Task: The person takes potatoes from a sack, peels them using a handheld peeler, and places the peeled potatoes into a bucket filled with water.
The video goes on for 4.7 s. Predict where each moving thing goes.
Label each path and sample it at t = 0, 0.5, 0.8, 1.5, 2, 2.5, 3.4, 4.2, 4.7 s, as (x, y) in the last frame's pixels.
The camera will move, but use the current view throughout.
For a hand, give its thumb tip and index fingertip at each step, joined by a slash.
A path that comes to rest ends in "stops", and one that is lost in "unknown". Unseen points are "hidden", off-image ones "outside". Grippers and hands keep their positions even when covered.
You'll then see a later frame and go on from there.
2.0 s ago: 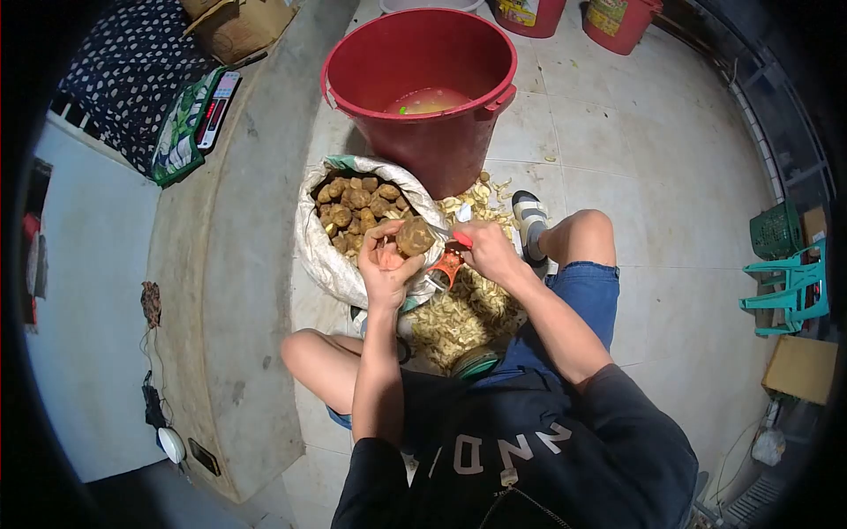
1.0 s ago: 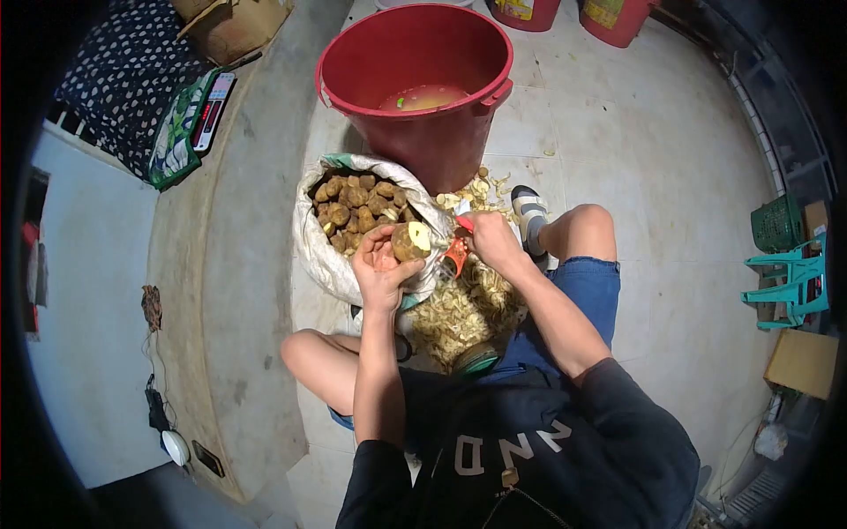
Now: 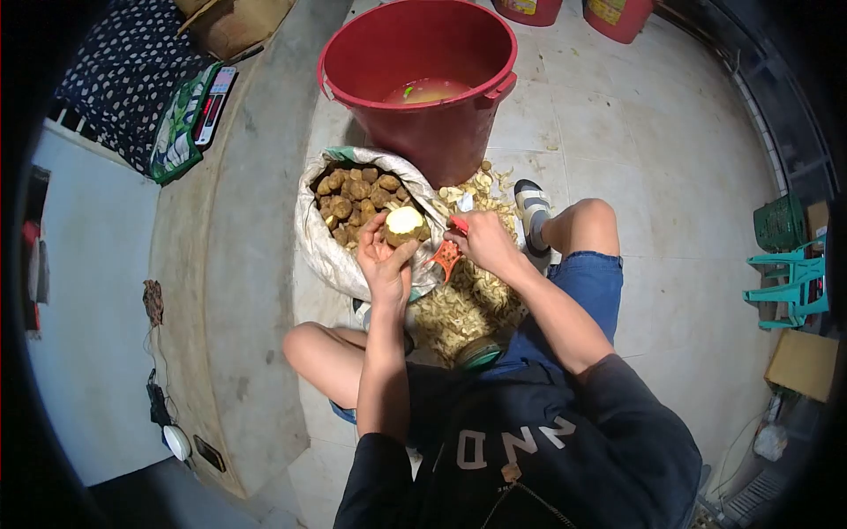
orange Y-shaped peeler: (447, 257) (446, 260) (467, 256) (463, 220) (469, 213) stops
red-handled knife: (453, 221) (453, 221) (471, 213) (501, 179) (507, 176) (510, 174) (517, 166) (512, 169) (511, 172)
large round potato: (405, 226) (410, 228) (396, 228) (434, 243) (441, 241) (443, 237) (440, 245) (435, 243) (433, 242)
left hand: (414, 243)/(384, 215) (401, 242)/(401, 215) (370, 228)/(393, 211) (435, 251)/(427, 223) (439, 258)/(430, 227) (443, 257)/(432, 227) (437, 263)/(432, 226) (430, 257)/(425, 225) (424, 254)/(420, 232)
right hand: (460, 240)/(456, 227) (447, 239)/(455, 230) (474, 232)/(482, 225) (466, 197)/(468, 193) (475, 193)/(474, 189) (479, 189)/(479, 188) (481, 184)/(482, 182) (474, 185)/(475, 182) (476, 191)/(477, 189)

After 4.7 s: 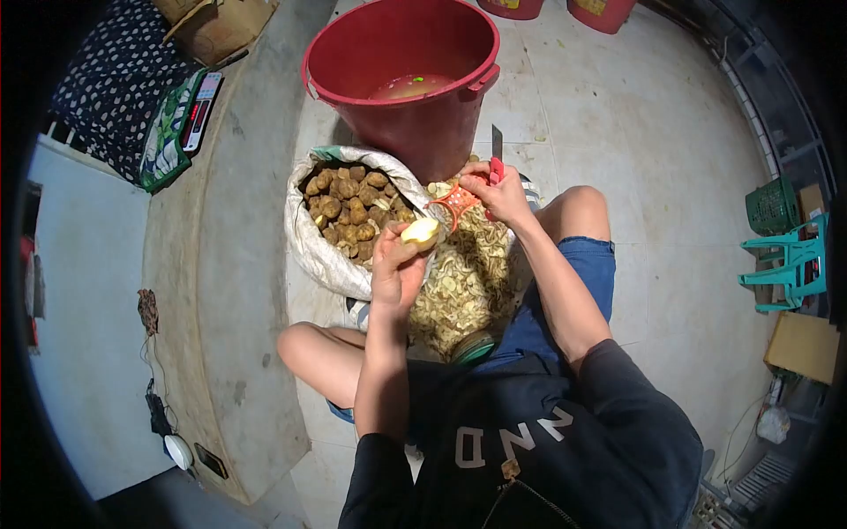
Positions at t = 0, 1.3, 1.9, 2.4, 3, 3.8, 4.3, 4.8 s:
orange Y-shaped peeler: (458, 201) (461, 193) (452, 210) (455, 203) (458, 194) (468, 189) (466, 184) (453, 205)
red-handled knife: (496, 161) (503, 156) (490, 168) (501, 160) (503, 157) (501, 145) (511, 147) (496, 163)
large round potato: (421, 234) (418, 229) (418, 229) (415, 228) (401, 221) (429, 242) (412, 226) (411, 229)
left hand: (412, 246)/(407, 224) (411, 244)/(412, 213) (416, 244)/(408, 214) (408, 242)/(403, 215) (400, 233)/(397, 209) (431, 263)/(422, 222) (401, 246)/(408, 209) (405, 242)/(406, 209)
right hand: (462, 182)/(463, 180) (463, 172)/(464, 171) (459, 181)/(461, 179) (459, 181)/(460, 177) (462, 173)/(466, 167) (466, 171)/(467, 167) (469, 165)/(473, 159) (454, 184)/(456, 178)

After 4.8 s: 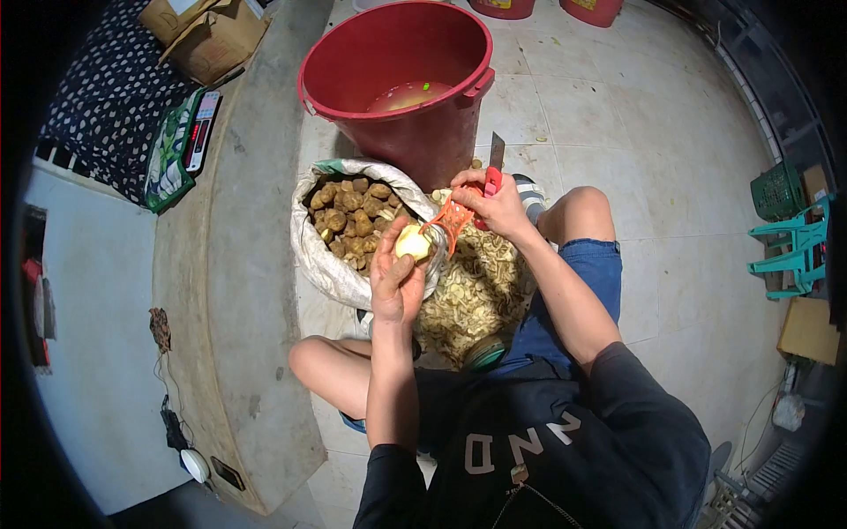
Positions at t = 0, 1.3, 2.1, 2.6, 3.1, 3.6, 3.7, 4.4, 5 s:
orange Y-shaped peeler: (454, 216) (479, 187) (487, 189) (479, 201) (487, 205) (485, 203) (481, 204) (431, 236) (464, 190)
red-handled knife: (495, 171) (526, 149) (528, 156) (508, 165) (519, 170) (512, 174) (506, 175) (449, 197) (498, 161)
large round potato: (413, 243) (410, 180) hidden hidden hidden hidden hidden hidden hidden
small dark brown potato: hidden hidden hidden (397, 224) (459, 302) hidden hidden hidden (469, 335)
elongated knobbly potato: hidden hidden hidden hidden hidden hidden hidden (409, 236) (416, 268)
left hand: (406, 257)/(406, 223) (380, 174)/(405, 170) (401, 235)/(388, 225) (387, 227)/(387, 214) (467, 293)/(456, 280) (372, 225)/(350, 220) (373, 222)/(352, 220) (389, 222)/(416, 218) (401, 245)/(424, 247)
right hand: (453, 195)/(456, 188) (486, 166)/(489, 159) (495, 167)/(499, 161) (485, 179)/(489, 168) (496, 184)/(500, 172) (489, 184)/(495, 173) (484, 184)/(490, 171) (434, 229)/(443, 199) (466, 190)/(476, 171)

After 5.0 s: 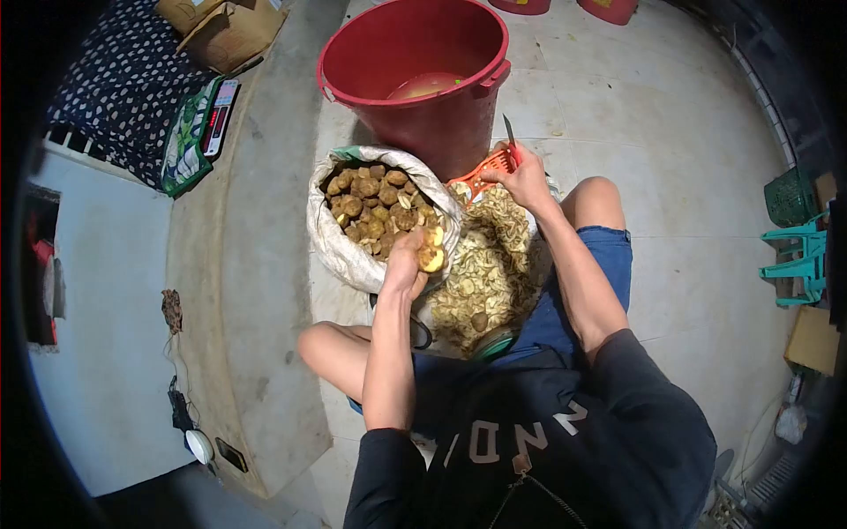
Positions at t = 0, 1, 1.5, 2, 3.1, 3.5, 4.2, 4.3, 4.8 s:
orange Y-shaped peeler: (479, 176) (451, 231) (469, 192) (470, 182) (455, 226) (457, 212) (467, 196) (451, 236) (463, 208)
red-handled knife: (512, 148) (465, 199) (499, 162) (499, 159) (467, 194) (477, 186) (496, 166) (467, 203) (489, 177)
right hand: (481, 175)/(491, 158) (452, 230)/(459, 198) (471, 187)/(480, 168) (471, 179)/(483, 161) (460, 212)/(466, 192) (456, 208)/(465, 183) (465, 199)/(474, 180) (454, 224)/(459, 198) (459, 206)/(468, 185)

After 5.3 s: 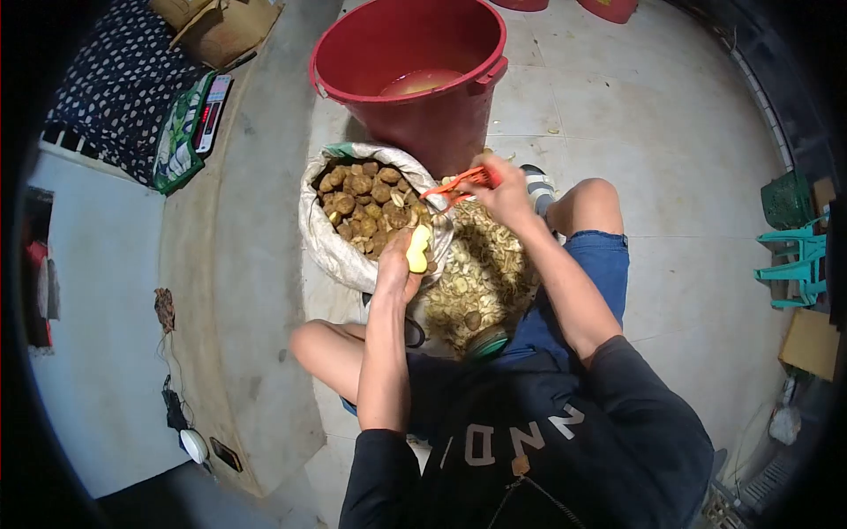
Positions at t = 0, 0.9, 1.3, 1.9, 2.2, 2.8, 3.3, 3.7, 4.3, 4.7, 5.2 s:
orange Y-shaped peeler: (457, 186) (446, 205) (464, 174) (447, 202) (444, 217) (453, 204) (451, 193) (453, 213) (460, 190) (452, 214) (457, 201)
red-handled knife: (488, 169) (475, 181) (504, 153) (481, 172) (474, 180) (488, 173) (487, 167) (480, 183) (494, 161) (480, 178) (491, 163)
elongated knobbly potato: (418, 249) (424, 248) (422, 248) (410, 216) (418, 227) (416, 241) (423, 246) (421, 244) (405, 240) (413, 243) (395, 232)
left hand: (407, 233)/(424, 232) (409, 228)/(426, 226) (406, 227)/(423, 223) (403, 224)/(415, 220) (403, 226)/(409, 220) (401, 225)/(418, 221) (405, 228)/(420, 224) (408, 227)/(420, 224) (396, 224)/(404, 228) (407, 223)/(407, 238) (374, 221)/(394, 217)
right hand: (459, 187)/(474, 168) (452, 201)/(465, 180) (469, 177)/(485, 159) (449, 198)/(463, 176) (446, 215)/(451, 196) (457, 203)/(463, 182) (460, 189)/(470, 171) (451, 209)/(460, 186) (463, 188)/(470, 169) (454, 201)/(460, 186) (460, 193)/(470, 180)

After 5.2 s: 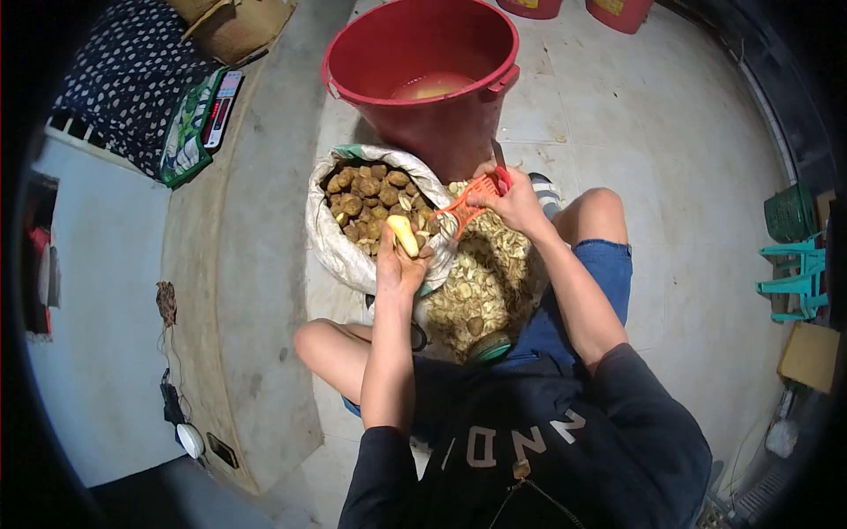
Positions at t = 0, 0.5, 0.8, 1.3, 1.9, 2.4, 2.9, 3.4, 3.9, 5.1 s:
orange Y-shaped peeler: (467, 206) (469, 197) (473, 206) (468, 208) (464, 217) (476, 209) (517, 183) (518, 190) (507, 193) (464, 216)
red-handled knife: (502, 171) (503, 164) (504, 169) (500, 173) (494, 181) (502, 168) (554, 148) (561, 152) (539, 156) (485, 181)
elongated knobbly potato: (404, 235) (431, 251) (437, 258) (432, 251) (442, 250) (446, 258) (380, 79) hidden hidden hidden
left hand: (383, 223)/(403, 220) (421, 227)/(430, 249) (428, 229)/(431, 253) (418, 229)/(428, 241) (427, 228)/(436, 240) (433, 235)/(441, 255) (361, 99)/(376, 93) (459, 263)/(441, 244) (386, 218)/(372, 206) (444, 256)/(437, 222)
right hand: (470, 199)/(480, 186) (468, 196)/(477, 179) (474, 197)/(481, 180) (467, 207)/(474, 188) (464, 213)/(468, 188) (474, 206)/(480, 185) (520, 178)/(524, 161) (527, 179)/(534, 162) (514, 179)/(524, 163) (462, 221)/(470, 195)

